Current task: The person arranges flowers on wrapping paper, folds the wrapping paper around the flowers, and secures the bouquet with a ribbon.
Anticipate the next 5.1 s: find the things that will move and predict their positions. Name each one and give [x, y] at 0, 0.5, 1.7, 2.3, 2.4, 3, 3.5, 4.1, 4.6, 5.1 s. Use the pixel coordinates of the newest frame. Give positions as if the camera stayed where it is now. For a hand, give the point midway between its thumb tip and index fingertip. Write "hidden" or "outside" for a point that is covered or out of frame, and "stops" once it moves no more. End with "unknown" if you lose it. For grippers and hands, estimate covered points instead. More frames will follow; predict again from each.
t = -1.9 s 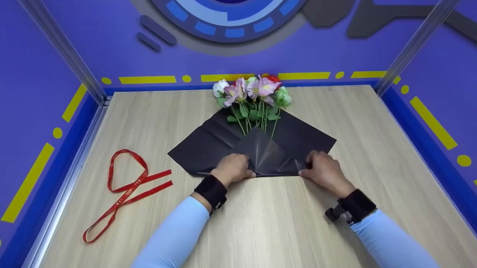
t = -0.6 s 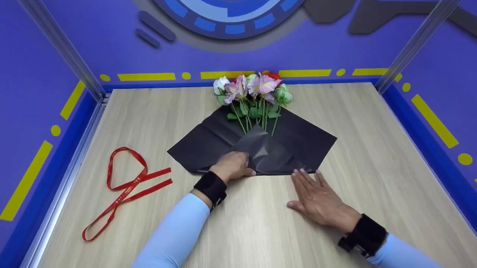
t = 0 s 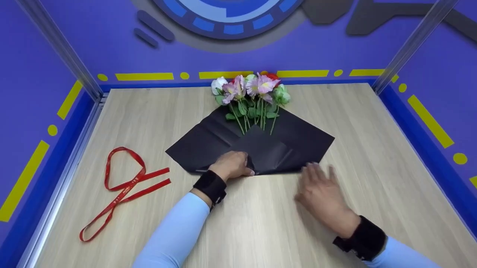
left hand: [251, 174] [251, 173] [194, 163] [251, 185] [251, 185] [251, 184] [251, 183] [250, 185] [206, 187] [184, 173]
right hand: [299, 185] [262, 192] unknown

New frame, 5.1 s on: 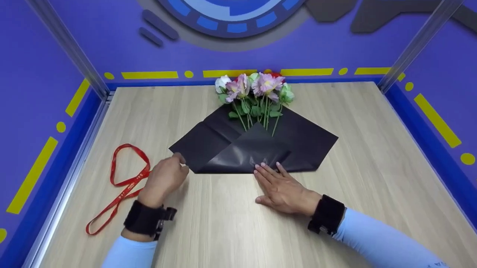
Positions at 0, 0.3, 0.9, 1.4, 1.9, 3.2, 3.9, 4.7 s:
black wrapping paper: [259, 146] [259, 145] [260, 145] [260, 145] [259, 144] [269, 142] [276, 137] [276, 136]
left hand: [187, 170] [187, 155] [186, 149] [194, 143] [204, 162] [238, 150] [267, 151] [269, 153]

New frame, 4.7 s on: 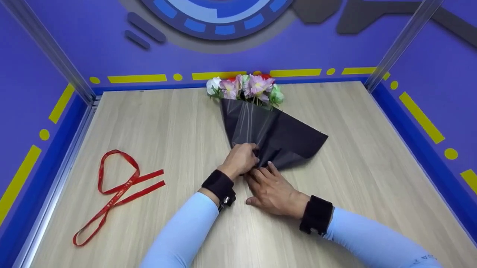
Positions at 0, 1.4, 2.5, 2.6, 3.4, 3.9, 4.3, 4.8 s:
left hand: [260, 155] [248, 161] [240, 174] [240, 177] [238, 175] [243, 167] [238, 163] [232, 149]
right hand: [248, 189] [255, 182] [257, 180] [257, 180] [247, 193] stops

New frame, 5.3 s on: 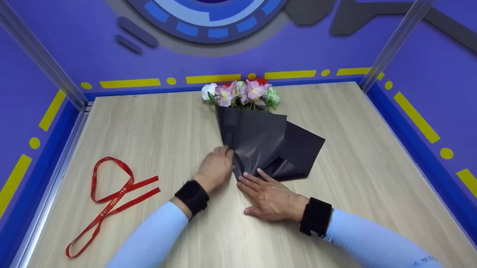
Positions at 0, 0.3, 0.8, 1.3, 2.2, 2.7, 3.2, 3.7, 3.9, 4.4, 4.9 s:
left hand: [234, 159] [236, 165] [237, 160] [235, 155] [233, 143] [232, 139] [231, 135] [227, 128] [225, 126] [210, 122] [235, 172]

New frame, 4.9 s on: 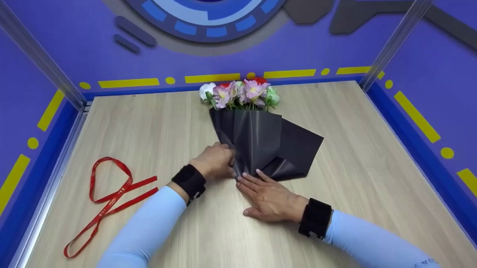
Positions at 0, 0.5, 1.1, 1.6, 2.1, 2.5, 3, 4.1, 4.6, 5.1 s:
left hand: [234, 172] [224, 156] [223, 144] [224, 143] [224, 133] [221, 127] [225, 141] [250, 193] stops

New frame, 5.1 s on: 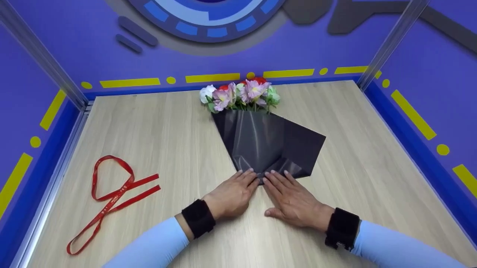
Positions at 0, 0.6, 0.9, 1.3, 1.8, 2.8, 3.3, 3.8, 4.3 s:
right hand: [267, 197] [264, 188] [270, 182] [289, 172] [274, 197] [259, 178] [270, 171] [325, 139] [321, 142]

